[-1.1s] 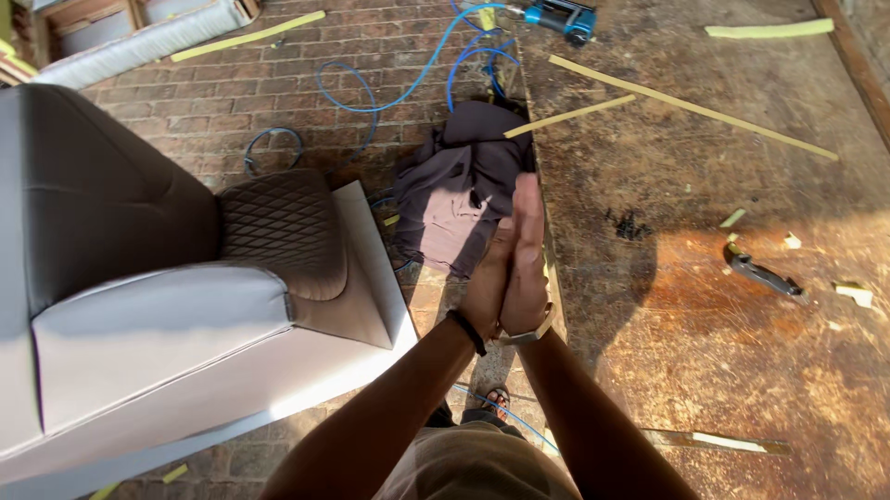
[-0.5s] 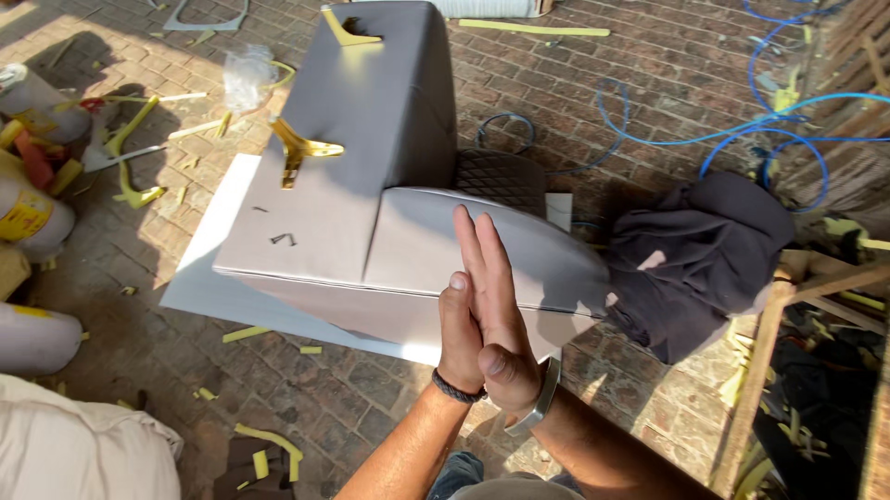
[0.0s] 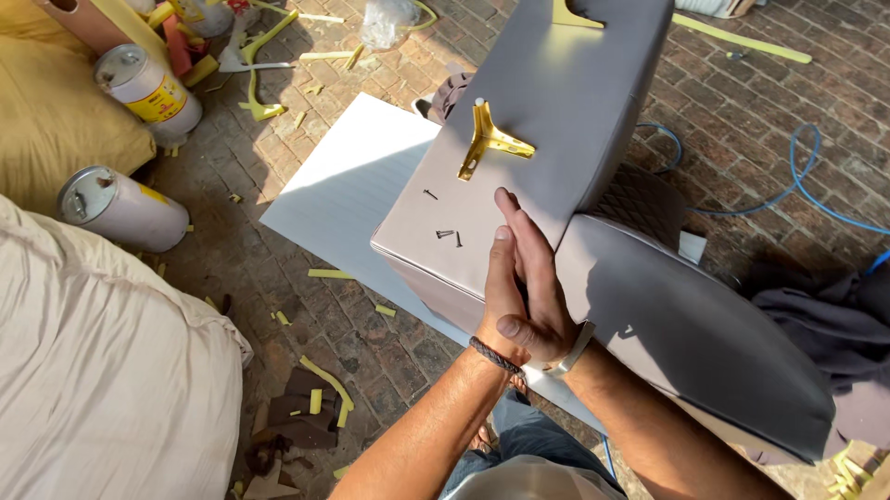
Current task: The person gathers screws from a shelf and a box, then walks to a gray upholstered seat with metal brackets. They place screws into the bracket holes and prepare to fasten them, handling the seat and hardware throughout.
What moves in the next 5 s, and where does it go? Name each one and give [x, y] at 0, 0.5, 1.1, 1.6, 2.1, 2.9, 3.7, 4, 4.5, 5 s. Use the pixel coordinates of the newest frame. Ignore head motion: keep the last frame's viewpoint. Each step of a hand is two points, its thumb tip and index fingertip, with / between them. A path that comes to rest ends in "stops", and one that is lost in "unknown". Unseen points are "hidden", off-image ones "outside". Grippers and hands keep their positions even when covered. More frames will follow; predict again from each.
left hand: [508, 234]/[538, 245] [425, 209]/[427, 214] [334, 116]/[367, 144] [275, 38]/[313, 63] outside outside outside outside outside outside
right hand: [508, 322]/[516, 210] [485, 214]/[490, 203] [448, 171]/[456, 161] [424, 90]/[428, 85] [485, 21]/[495, 16] outside outside outside outside outside

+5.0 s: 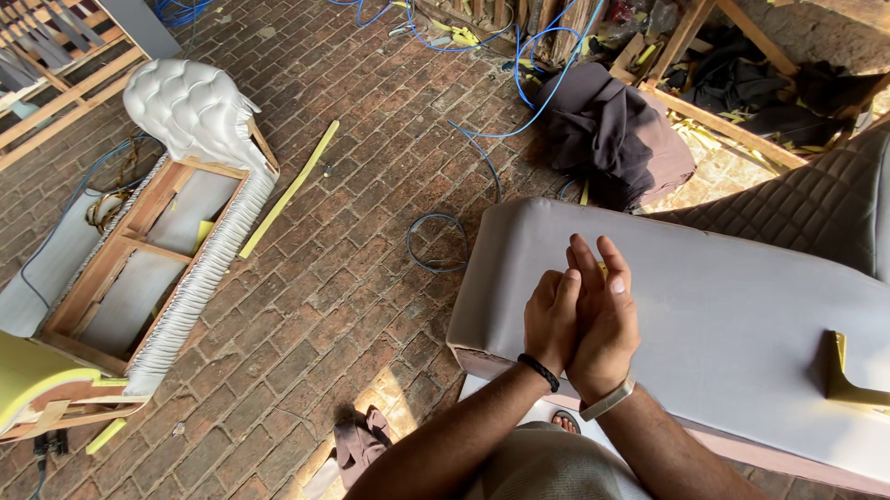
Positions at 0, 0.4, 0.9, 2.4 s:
left hand: [574, 273]/[577, 295] [605, 270]/[603, 265] [594, 335]/[578, 343] [630, 383]/[609, 380]
right hand: [623, 283]/[603, 242] [616, 273]/[608, 235] [584, 288]/[564, 284] [610, 303]/[589, 298]

